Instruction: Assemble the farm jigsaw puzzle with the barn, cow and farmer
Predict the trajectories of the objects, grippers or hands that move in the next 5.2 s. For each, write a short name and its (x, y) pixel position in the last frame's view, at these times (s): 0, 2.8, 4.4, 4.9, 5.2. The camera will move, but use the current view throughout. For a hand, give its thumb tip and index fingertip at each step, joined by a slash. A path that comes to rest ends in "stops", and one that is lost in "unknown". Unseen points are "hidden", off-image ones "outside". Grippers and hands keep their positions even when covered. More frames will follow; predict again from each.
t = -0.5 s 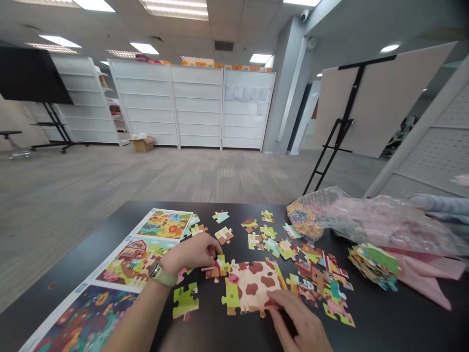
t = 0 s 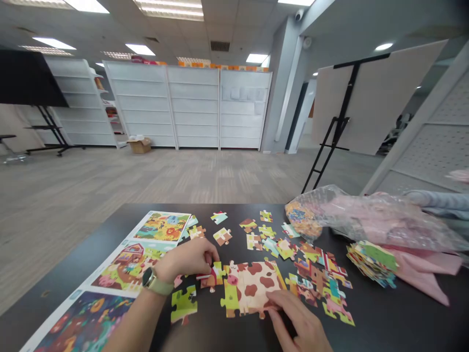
green and red barn puzzle piece: (211, 276) (226, 253) (208, 271) (211, 273) (212, 271)
left hand: (205, 272)/(218, 266) (222, 246)/(229, 246) (205, 263)/(214, 261) (202, 284)/(213, 264) (204, 282)/(213, 264)

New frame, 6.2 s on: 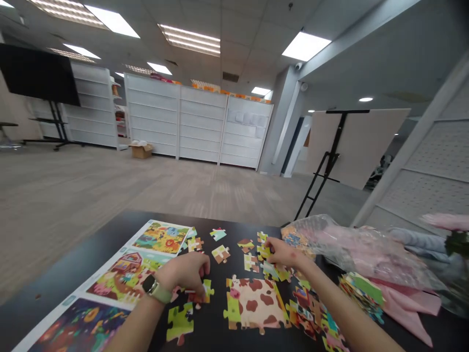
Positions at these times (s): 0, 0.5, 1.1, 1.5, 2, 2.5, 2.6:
green and red barn puzzle piece: (203, 291) (204, 293) (204, 292) (205, 292) (204, 291) (212, 291) (213, 291)
light green grass puzzle piece: (265, 251) (225, 287) (221, 288) (221, 286) (221, 285) (226, 287) (226, 287)
left hand: (197, 301)/(206, 279) (196, 299)/(208, 282) (198, 296)/(208, 282) (198, 296)/(207, 282) (201, 290)/(210, 276) (213, 295)/(218, 279) (213, 295)/(218, 279)
right hand: (263, 249)/(263, 246) (233, 284)/(228, 285) (228, 297)/(220, 289) (226, 295)/(216, 294) (241, 292)/(221, 275) (236, 312)/(229, 282) (236, 312)/(229, 284)

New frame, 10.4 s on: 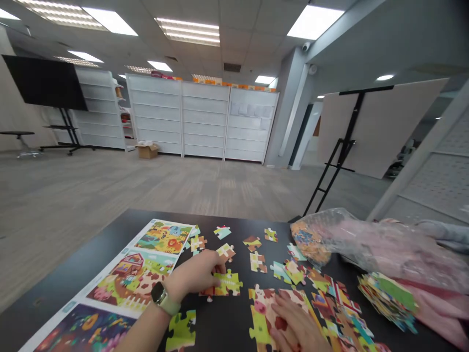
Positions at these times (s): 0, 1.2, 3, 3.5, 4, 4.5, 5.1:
farmer face puzzle piece: hidden hidden hidden (231, 295) (213, 307) (215, 308) (210, 303)
left hand: (216, 283)/(223, 278) (228, 257)/(228, 249) (237, 264)/(235, 264) (236, 294)/(236, 269) (227, 309)/(227, 289) (229, 298)/(235, 281) (225, 276)/(223, 272)
right hand: (278, 327)/(272, 306) (353, 348)/(336, 335) unknown

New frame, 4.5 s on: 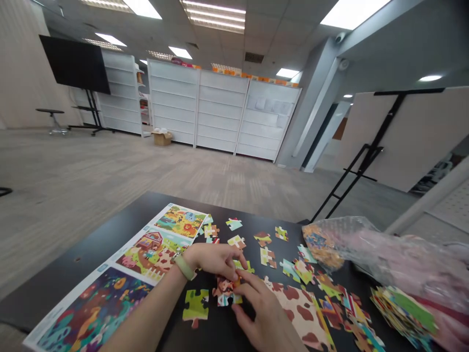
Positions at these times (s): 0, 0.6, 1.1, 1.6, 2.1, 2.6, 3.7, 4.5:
farmer overalls puzzle piece: hidden hidden (374, 345) (374, 345) (374, 345) (359, 340) (220, 315) (219, 320)
left hand: (242, 285)/(246, 271) (235, 265)/(233, 261) (227, 269)/(234, 267) (235, 275)/(238, 270) unknown
right hand: (241, 304)/(231, 296) (237, 300)/(226, 299) (275, 299)/(263, 284) outside/(409, 349) outside/(392, 348) outside/(374, 334) (231, 338)/(223, 327) outside

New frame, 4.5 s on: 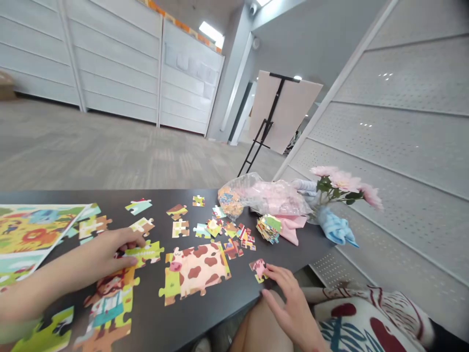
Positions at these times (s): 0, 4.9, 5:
green and red barn puzzle piece: (128, 261) (123, 252) (123, 252)
farmer face puzzle piece: (111, 289) (122, 269) (121, 269)
farmer overalls puzzle piece: (106, 325) (122, 293) (122, 292)
green puzzle piece with pink tab: (50, 333) (56, 321) (56, 321)
left hand: (139, 257)/(144, 249) outside/(41, 323) outside/(41, 321)
right hand: (267, 288)/(262, 274) (127, 319)/(118, 298) (114, 330)/(104, 306)

